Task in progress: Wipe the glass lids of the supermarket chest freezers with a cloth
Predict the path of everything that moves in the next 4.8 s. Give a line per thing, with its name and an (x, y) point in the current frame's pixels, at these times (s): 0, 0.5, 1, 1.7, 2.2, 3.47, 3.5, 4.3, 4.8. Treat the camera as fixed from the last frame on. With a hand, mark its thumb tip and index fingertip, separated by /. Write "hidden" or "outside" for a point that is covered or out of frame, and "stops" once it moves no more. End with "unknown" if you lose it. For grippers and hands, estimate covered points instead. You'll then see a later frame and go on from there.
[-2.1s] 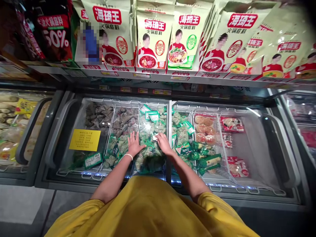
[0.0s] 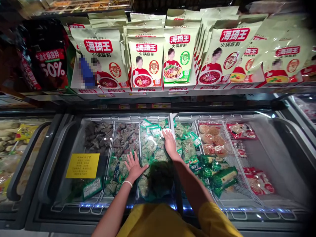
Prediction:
small white cloth: (165, 132) (166, 133) (156, 131) (164, 121) (162, 115) (185, 172) (184, 173) (187, 202) (189, 211)
left hand: (147, 165)/(135, 153) (146, 158)/(134, 145) (147, 158)/(134, 145) (146, 158)/(135, 146) (144, 159)/(135, 146) (168, 192)/(164, 175) (171, 194)/(167, 176) (183, 222)/(180, 203) (183, 234)/(181, 214)
right hand: (165, 141)/(160, 133) (167, 141)/(163, 131) (161, 139)/(155, 131) (164, 129)/(160, 121) (162, 120)/(159, 113) (189, 183)/(180, 172) (190, 184)/(180, 173) (194, 210)/(184, 207) (195, 219)/(186, 218)

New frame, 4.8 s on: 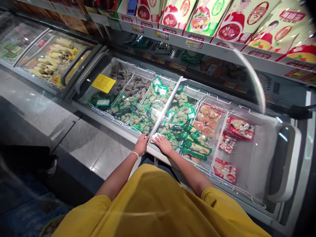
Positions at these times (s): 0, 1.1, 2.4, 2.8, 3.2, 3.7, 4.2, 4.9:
small white cloth: (156, 138) (173, 152) (173, 136) (173, 122) (167, 116) (169, 111) (174, 111) (193, 114)
left hand: (145, 142)/(150, 135) (155, 150)/(158, 143) (162, 146)/(162, 135) (163, 145)/(162, 134) (164, 145)/(162, 133) (165, 144)/(164, 131) (171, 135)/(171, 123) (179, 127)/(178, 114)
right hand: (157, 143)/(152, 140) (176, 158)/(169, 157) (176, 142)/(169, 139) (176, 128)/(169, 125) (168, 123)/(163, 120) (171, 116)/(166, 112) (179, 116)/(172, 112) (196, 121)/(190, 114)

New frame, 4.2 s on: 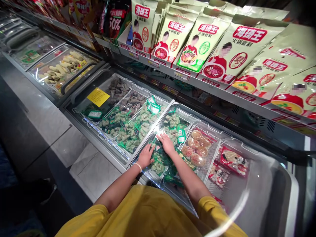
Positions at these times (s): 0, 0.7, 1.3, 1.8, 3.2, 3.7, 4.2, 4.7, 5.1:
small white cloth: (160, 134) (179, 141) (188, 123) (182, 118) (196, 114) (172, 159) (187, 124) (160, 148) (179, 113)
left hand: (153, 161)/(154, 147) (162, 152)/(164, 138) (164, 152)/(166, 136) (165, 152)/(166, 136) (165, 151)/(165, 136) (165, 150)/(166, 135) (165, 150)/(166, 136) (158, 129)/(161, 123) (158, 129)/(160, 123)
right hand: (164, 140)/(158, 135) (180, 149)/(176, 140) (188, 129)/(185, 122) (181, 125)/(177, 117) (195, 119)/(192, 112) (171, 164)/(166, 157) (187, 130)/(182, 123) (161, 155)/(155, 151) (179, 119)/(175, 113)

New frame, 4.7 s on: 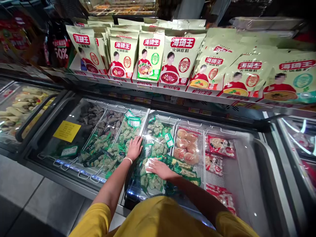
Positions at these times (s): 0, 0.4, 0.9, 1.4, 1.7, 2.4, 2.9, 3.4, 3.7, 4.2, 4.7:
small white cloth: (150, 165) (158, 121) (146, 151) (149, 129) (149, 145) (151, 132) (161, 126) (164, 147) (156, 174) (164, 200) (170, 212)
left hand: (141, 145)/(143, 138) (141, 145)/(142, 138) (137, 144)/(139, 139) (137, 144)/(139, 139) (137, 145)/(140, 139) (143, 148)/(146, 142) (144, 149)/(148, 144) (145, 180)/(147, 171) (139, 194)/(141, 180) (136, 207)/(138, 191) (155, 220)/(159, 207)
right hand: (152, 172)/(145, 171) (159, 126)/(153, 122) (148, 159)/(143, 157) (148, 134)/(145, 130) (150, 151)/(145, 149) (152, 131)/(150, 132) (159, 131)/(156, 129) (164, 156)/(159, 150) (159, 183)/(152, 178) (164, 214)/(156, 204) (170, 225)/(162, 213)

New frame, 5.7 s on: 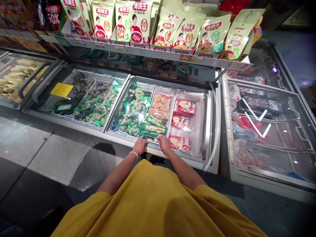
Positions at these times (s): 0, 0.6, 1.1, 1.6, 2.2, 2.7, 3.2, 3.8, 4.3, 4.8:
small white cloth: (158, 138) (158, 131) (157, 130) (155, 133) (149, 127) (148, 118) (148, 119) (157, 117) (166, 119) (170, 121)
left hand: (146, 145)/(147, 139) (143, 141)/(146, 135) (144, 139)/(146, 134) (144, 139)/(147, 132) (139, 135)/(142, 129) (136, 135)/(138, 127) (138, 134)/(138, 127) (141, 133)/(140, 126) (150, 135)/(154, 128) (153, 135)/(154, 127)
right hand: (159, 140)/(157, 139) (159, 134)/(156, 133) (158, 131)/(155, 131) (156, 135)/(153, 135) (151, 133)/(145, 130) (150, 124)/(144, 120) (150, 123)/(145, 121) (159, 123)/(153, 119) (168, 125)/(162, 121) (171, 127)/(166, 122)

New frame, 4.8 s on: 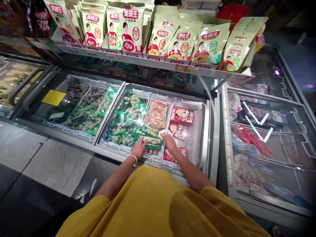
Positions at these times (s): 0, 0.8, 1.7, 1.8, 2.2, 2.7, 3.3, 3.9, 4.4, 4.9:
small white cloth: (164, 134) (151, 123) (152, 111) (148, 115) (151, 110) (157, 100) (162, 94) (163, 130) (185, 119) (187, 119)
left hand: (146, 149)/(148, 141) (145, 138)/(142, 128) (147, 125)/(139, 115) (147, 124)/(140, 114) (149, 122)/(141, 112) (152, 119)/(145, 109) (152, 120)/(145, 110) (154, 120)/(150, 110) (166, 124)/(165, 114) (168, 122)/(168, 112)
right hand: (165, 141)/(160, 135) (154, 129)/(147, 126) (154, 117)/(149, 112) (152, 119)/(145, 116) (154, 114)/(147, 110) (156, 106)/(152, 101) (162, 99)/(158, 93) (165, 136)/(160, 129) (185, 124)/(183, 116) (186, 125)/(183, 117)

